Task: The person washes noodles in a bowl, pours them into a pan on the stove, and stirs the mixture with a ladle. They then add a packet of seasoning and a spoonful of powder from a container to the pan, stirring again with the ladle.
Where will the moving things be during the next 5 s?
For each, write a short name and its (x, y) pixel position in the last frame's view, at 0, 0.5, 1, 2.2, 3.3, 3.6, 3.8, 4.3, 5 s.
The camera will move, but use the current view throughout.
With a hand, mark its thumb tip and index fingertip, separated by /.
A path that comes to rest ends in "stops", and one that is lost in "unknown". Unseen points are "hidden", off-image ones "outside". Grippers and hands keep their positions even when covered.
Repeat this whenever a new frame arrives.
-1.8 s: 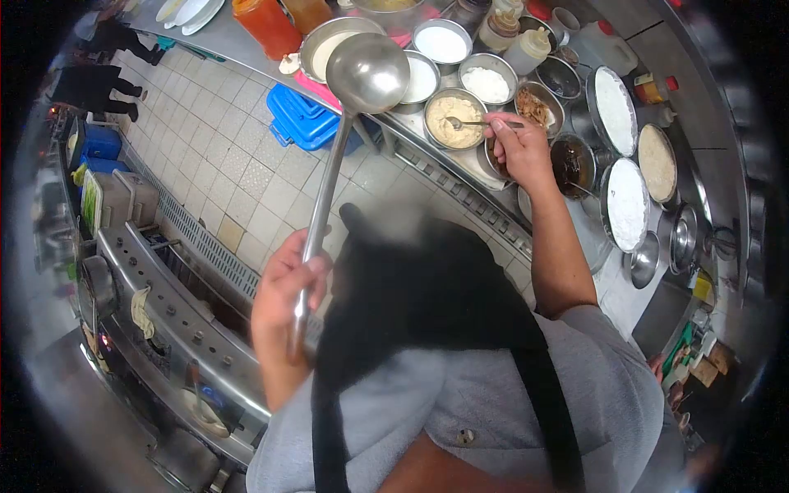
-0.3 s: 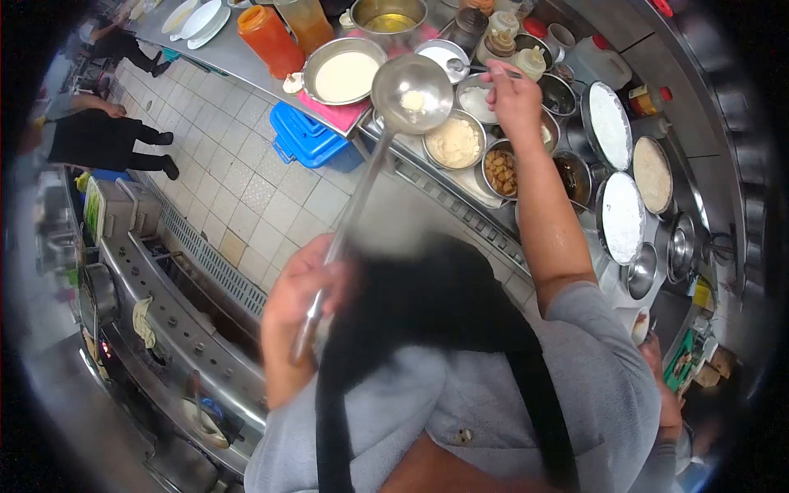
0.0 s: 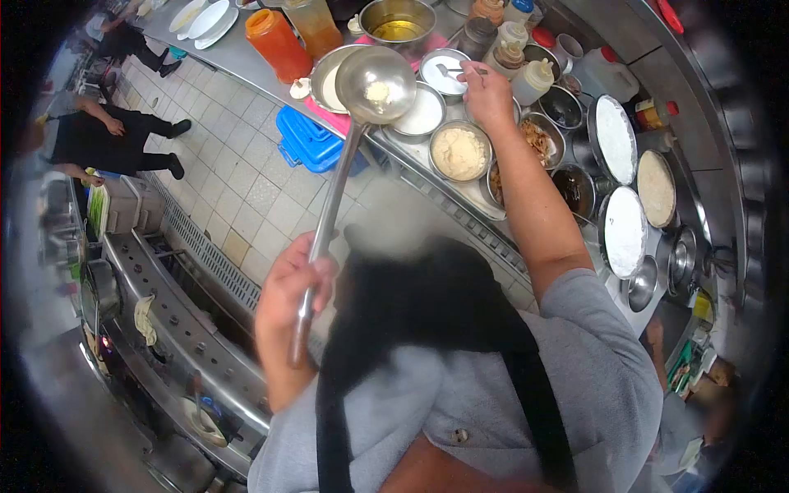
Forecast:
steel ladle with short brown grip: (345, 160) (354, 141) (353, 139) (317, 181) (288, 270) (258, 349) (253, 447) (276, 489) (287, 492)
small metal spoon: (459, 70) (467, 62) (461, 68) (433, 104) hidden hidden hidden hidden hidden
left hand: (326, 257)/(336, 234) (336, 228)/(347, 208) (339, 221)/(349, 202) (312, 283)/(320, 256) (314, 367)/(316, 339) (309, 397)/(316, 381) (294, 452)/(285, 439) (310, 486)/(307, 484) (313, 448)/(312, 445)
right hand: (467, 66)/(464, 63) (504, 63)/(495, 58) (472, 62)/(468, 62) (448, 98)/(440, 97) (464, 96)/(477, 78) (372, 222)/(368, 202) (312, 416)/(304, 408) (292, 479)/(286, 476) (289, 487)/(287, 480)

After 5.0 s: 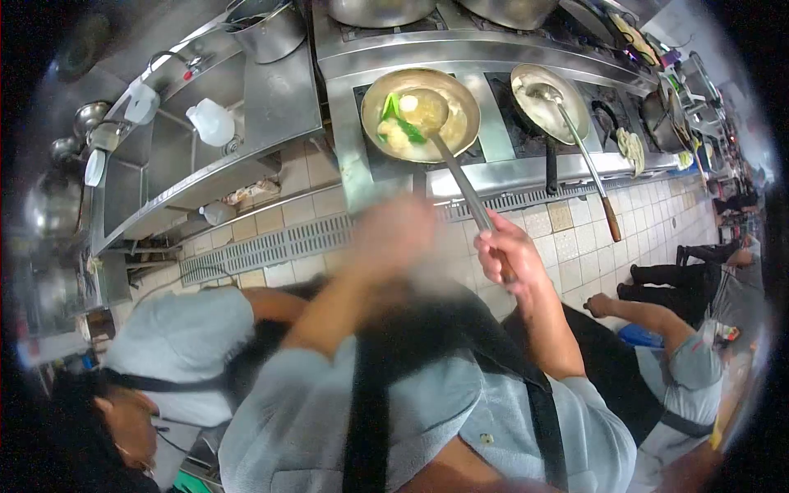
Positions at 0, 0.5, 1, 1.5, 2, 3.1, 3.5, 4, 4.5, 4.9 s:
steel ladle with short brown grip: (454, 170) (457, 160) (466, 166) (489, 143) (472, 135) (493, 152) (486, 148) (466, 153) stops
left hand: (427, 215)/(426, 210) (422, 215)/(422, 212) (370, 225)/(372, 225) (385, 314)/(385, 319) (380, 298)/(376, 298) (383, 300)/(382, 301) (364, 286)/(364, 289) (364, 151)/(358, 146) (409, 115)/(409, 109) (409, 116)/(407, 103)
right hand: (488, 228)/(479, 210) (475, 243)/(482, 212) (527, 215)/(505, 200) (545, 222)/(533, 184) (519, 197)/(509, 164) (538, 204)/(518, 179) (521, 213)/(509, 182) (498, 228)/(491, 195) (501, 242)/(494, 204) (500, 244)/(495, 206)

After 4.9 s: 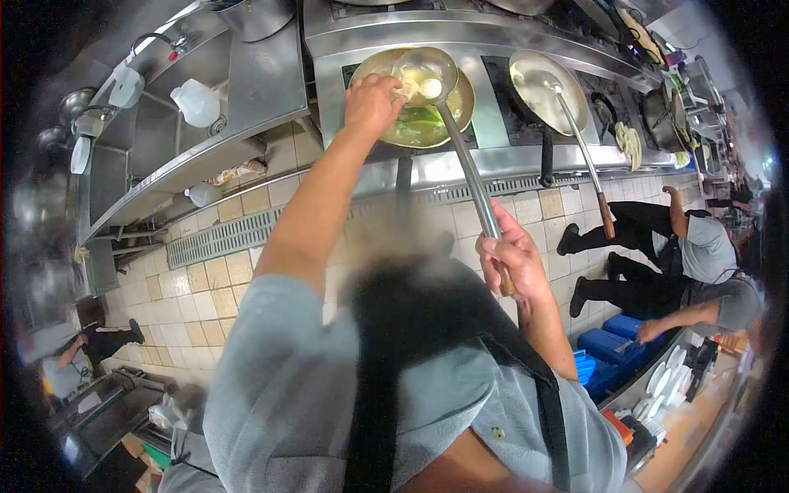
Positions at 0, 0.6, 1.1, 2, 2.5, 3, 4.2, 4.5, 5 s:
steel ladle with short brown grip: (457, 143) (451, 148) (467, 153) (467, 138) (446, 143) (457, 140) (456, 148) (483, 132) (506, 128)
left hand: (399, 98)/(397, 85) (391, 107)/(392, 96) (345, 128)/(339, 124) (298, 242)/(298, 246) (312, 266)/(310, 268) (313, 268)/(315, 272) (316, 266)/(321, 264) (318, 266)/(322, 266) (324, 257)/(328, 257)
right hand: (489, 240)/(486, 198) (486, 248)/(484, 203) (506, 240)/(499, 203) (487, 224)/(491, 188) (480, 193)/(469, 173) (480, 215)/(477, 179) (490, 225)/(483, 186) (499, 241)/(509, 190) (529, 229)/(533, 186)

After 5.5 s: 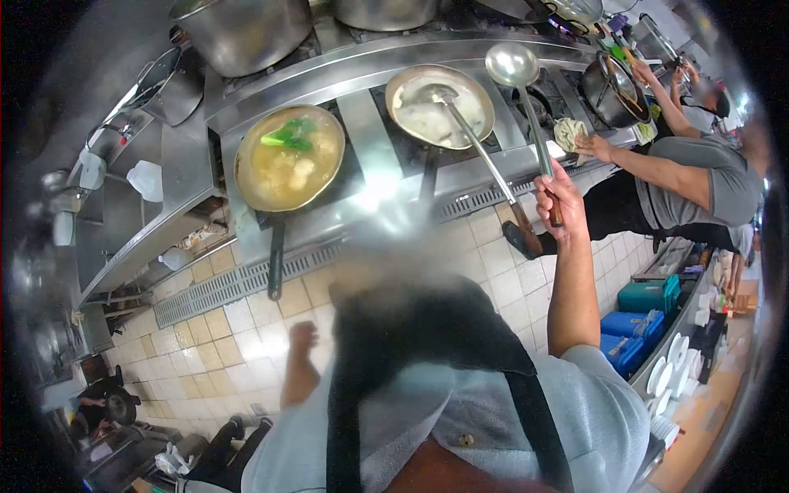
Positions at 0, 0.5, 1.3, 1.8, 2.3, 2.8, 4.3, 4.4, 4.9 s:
steel ladle with short brown grip: (533, 121) (509, 116) (400, 78) (160, 151) (139, 105) hidden hidden hidden hidden
steel ladle with long wooden grip: (477, 145) (477, 145) (477, 145) (477, 145) (477, 145) (477, 145) (477, 152) (485, 153) (520, 142)
left hand: (310, 320)/(311, 322) (343, 328)/(343, 328) (330, 337)/(329, 334) (293, 383)/(296, 382) (316, 401)/(319, 401) (308, 391)/(305, 391) (346, 330)/(348, 329) (343, 325)/(345, 324) unknown
right hand: (547, 175)/(544, 154) (526, 167)/(523, 159) (489, 169)/(478, 152) (219, 181)/(216, 182) (153, 106)/(144, 121) (163, 139)/(167, 150) (505, 170)/(490, 163) (517, 170)/(498, 168) (541, 191)/(532, 167)

